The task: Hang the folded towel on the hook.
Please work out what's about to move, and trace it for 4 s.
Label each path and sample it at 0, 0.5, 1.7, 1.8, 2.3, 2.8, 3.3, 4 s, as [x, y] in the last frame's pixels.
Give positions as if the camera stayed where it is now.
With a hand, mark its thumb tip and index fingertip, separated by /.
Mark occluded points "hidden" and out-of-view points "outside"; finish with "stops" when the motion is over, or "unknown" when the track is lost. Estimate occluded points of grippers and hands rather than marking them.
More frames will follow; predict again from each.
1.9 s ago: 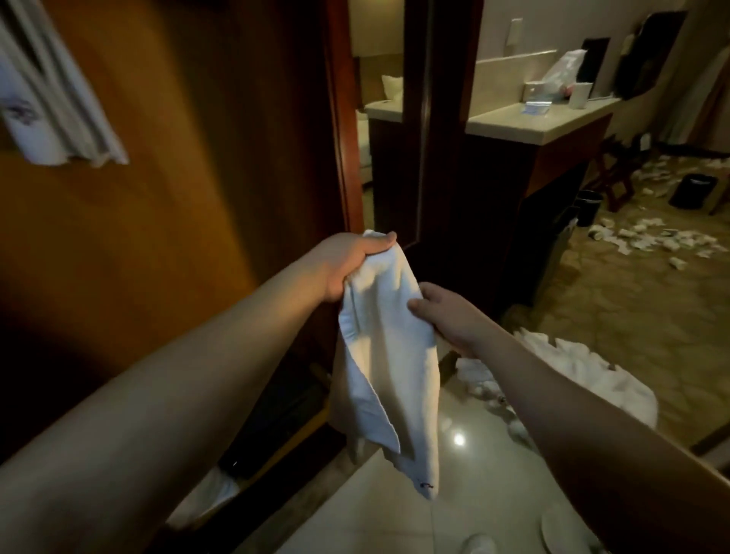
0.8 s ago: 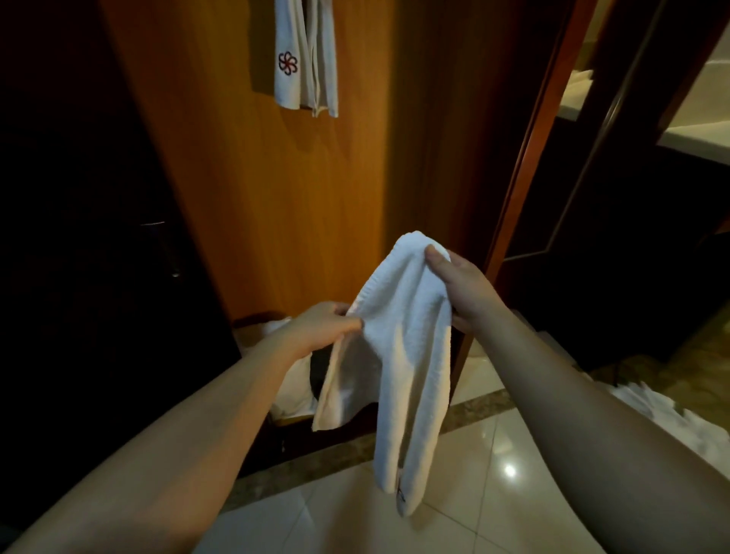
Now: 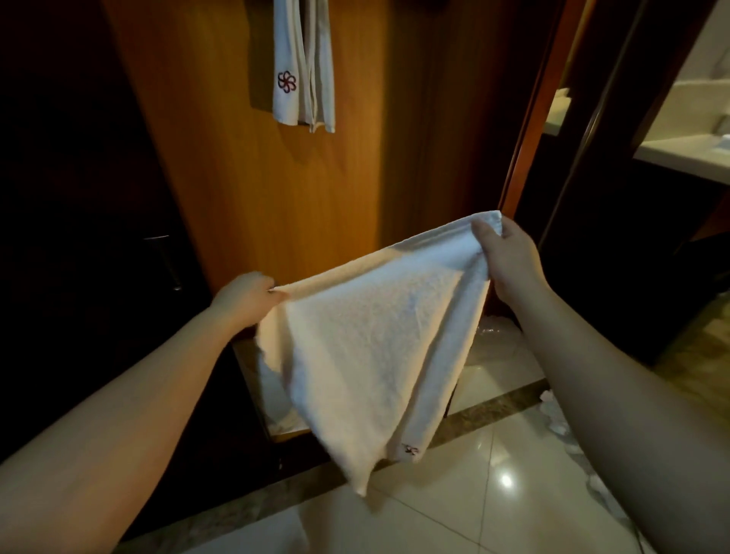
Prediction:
white towel with red flower logo: [376, 337] [392, 305] [396, 317] [398, 323] [404, 370] [399, 369] [427, 363] [445, 331]
left hand: [283, 289]/[271, 293] [271, 199]/[265, 216] [353, 203]/[357, 204] [373, 205]/[383, 205] [406, 225]/[427, 223] [401, 226]/[436, 232] [411, 256]/[405, 212] [373, 230]/[369, 187]
right hand: [476, 216]/[478, 217] [548, 142]/[539, 151] [464, 209]/[451, 216] [443, 207]/[430, 213] [414, 227]/[404, 211] [423, 249]/[423, 217] [464, 209]/[440, 212] [531, 208]/[509, 211]

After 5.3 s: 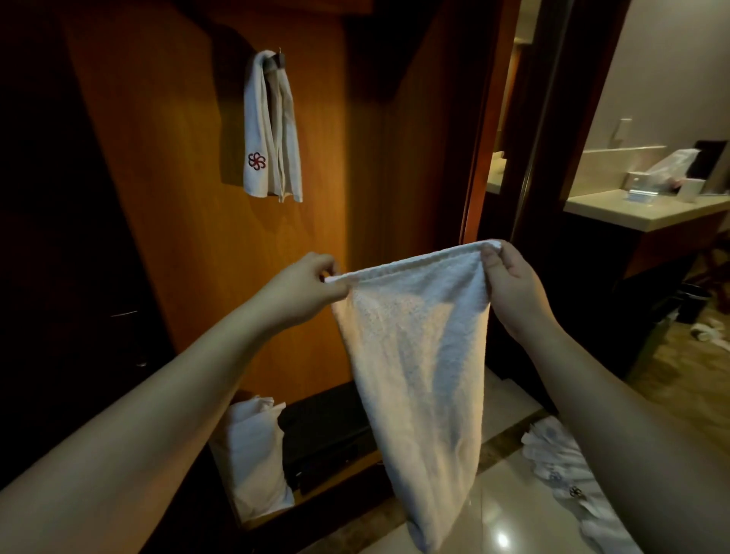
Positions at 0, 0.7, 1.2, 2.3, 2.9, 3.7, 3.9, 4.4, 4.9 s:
white towel with red flower logo: [420, 371] [393, 381] [388, 408] [388, 504] [381, 486] [408, 459] [433, 452] [397, 431] [362, 400]
left hand: [352, 282]/[341, 287] [334, 238]/[332, 242] [328, 280]/[330, 287] [361, 379]/[360, 377] [388, 379]/[400, 376] [378, 341]/[360, 284] [383, 343]/[376, 331] [400, 285]/[387, 291] [353, 256]/[359, 242]
right hand: [484, 242]/[467, 254] [464, 266]/[453, 260] [449, 293]/[426, 302] [384, 377]/[368, 378] [399, 358]/[367, 354] [405, 302]/[380, 325] [419, 294]/[390, 317] [451, 264]/[401, 284] [404, 205]/[360, 236]

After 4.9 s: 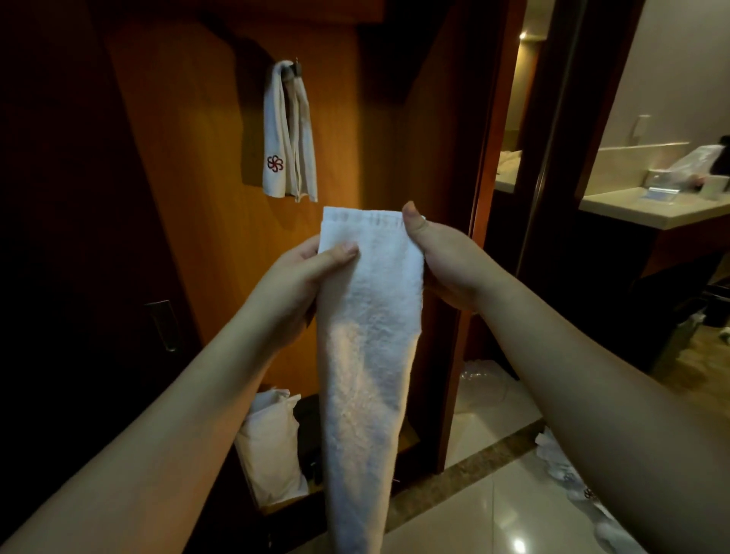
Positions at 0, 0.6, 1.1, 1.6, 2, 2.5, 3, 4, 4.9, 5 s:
white towel with red flower logo: [365, 371] [380, 347] [370, 334] [361, 324] [377, 325] [382, 346] [404, 350] [418, 236] [435, 212] [441, 211]
left hand: [357, 244]/[364, 233] [354, 196]/[356, 193] [350, 178]/[355, 182] [330, 139]/[328, 143] [327, 144]/[328, 149] [324, 172]/[319, 176] [334, 246]/[349, 268] [424, 308]/[394, 288] [368, 299]/[365, 282] [363, 304]/[355, 292]
right hand: [402, 199]/[365, 228] [399, 303]/[391, 298] [398, 295]/[394, 282] [371, 373]/[363, 358] [382, 361]/[380, 343] [393, 380]/[380, 375] [420, 315]/[392, 322] [421, 210]/[409, 236] [414, 224]/[414, 244] [425, 223]/[424, 237]

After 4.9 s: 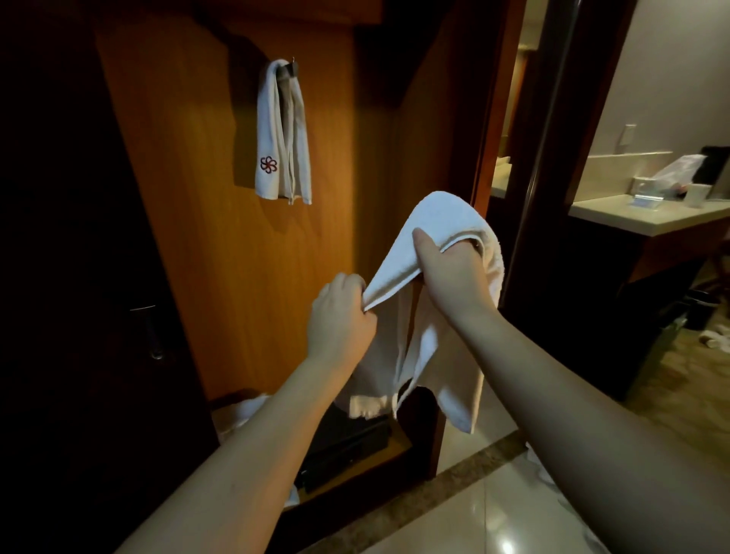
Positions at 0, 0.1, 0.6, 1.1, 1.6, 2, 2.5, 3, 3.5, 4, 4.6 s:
white towel with red flower logo: [439, 217] [446, 216] [458, 214] [445, 207] [453, 203] [457, 228] [457, 230] [450, 253] [447, 268] [432, 230] [362, 174]
left hand: [368, 306]/[365, 289] [363, 310]/[355, 298] [382, 324]/[373, 327] [377, 302]/[385, 318] [355, 338]/[353, 332] [312, 312]/[314, 304] [272, 308]/[272, 295] [305, 322]/[311, 308] [247, 336]/[253, 350] [305, 388]/[295, 363] [309, 246]/[353, 259]
right hand: [418, 229]/[419, 250] [429, 229]/[428, 242] [442, 223]/[439, 229] [429, 216]/[426, 225] [443, 211]/[436, 223] [479, 221]/[477, 223] [491, 208]/[487, 214] [503, 232]/[482, 233] [500, 248]/[480, 251] [470, 205]/[443, 209] [361, 135]/[347, 164]

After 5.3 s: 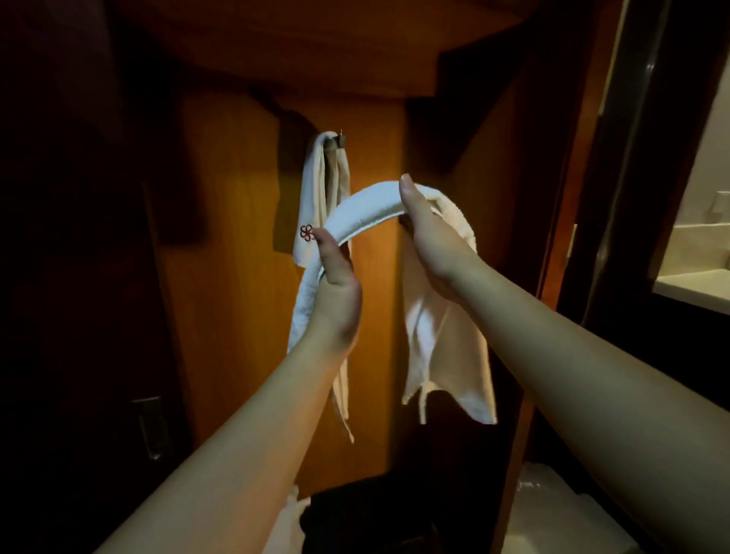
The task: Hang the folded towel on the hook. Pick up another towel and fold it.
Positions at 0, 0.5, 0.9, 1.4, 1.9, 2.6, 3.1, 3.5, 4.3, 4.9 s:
white towel with red flower logo: [382, 200] [357, 147] [342, 108] [333, 138] [324, 171] [324, 171] [324, 171] hidden hidden hidden
left hand: [320, 220]/[353, 223] [327, 127]/[344, 146] [306, 86]/[329, 121] [301, 116]/[311, 143] [314, 162]/[343, 200] [350, 290]/[347, 279] [424, 458]/[420, 436] outside outside outside
right hand: [390, 178]/[379, 199] [404, 124]/[382, 142] [391, 75]/[363, 105] [362, 113]/[350, 140] [364, 173]/[341, 208] [393, 287]/[399, 272] [485, 513]/[495, 488] outside outside outside

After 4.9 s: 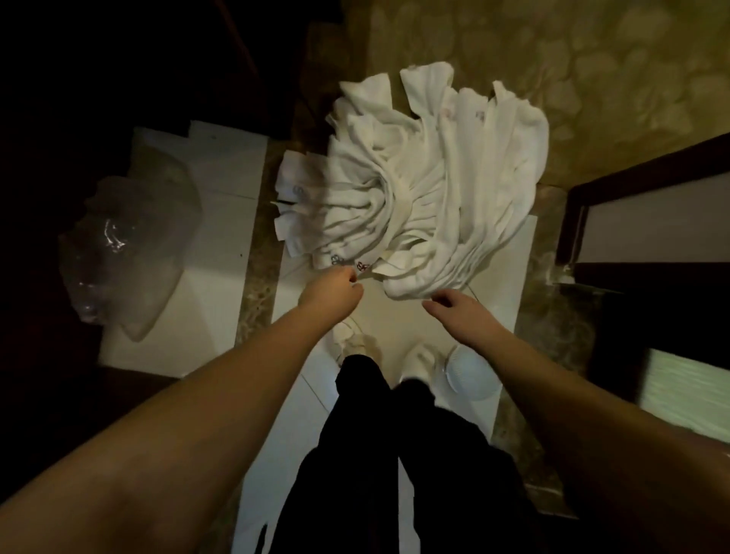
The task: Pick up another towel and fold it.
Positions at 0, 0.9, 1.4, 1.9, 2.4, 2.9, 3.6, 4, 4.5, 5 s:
white towel with red flower logo: [396, 194] [393, 198] [404, 206] [421, 191] [402, 197] [303, 336] hidden hidden hidden hidden
left hand: [355, 285]/[351, 291] [383, 232]/[386, 224] [398, 228]/[397, 225] [396, 197]/[393, 199] [351, 146]/[365, 158] [236, 244]/[291, 243] unknown
right hand: [424, 301]/[431, 297] [395, 216]/[398, 220] [423, 208]/[420, 210] [467, 166]/[444, 166] [507, 135]/[500, 137] [432, 218]/[405, 152] unknown

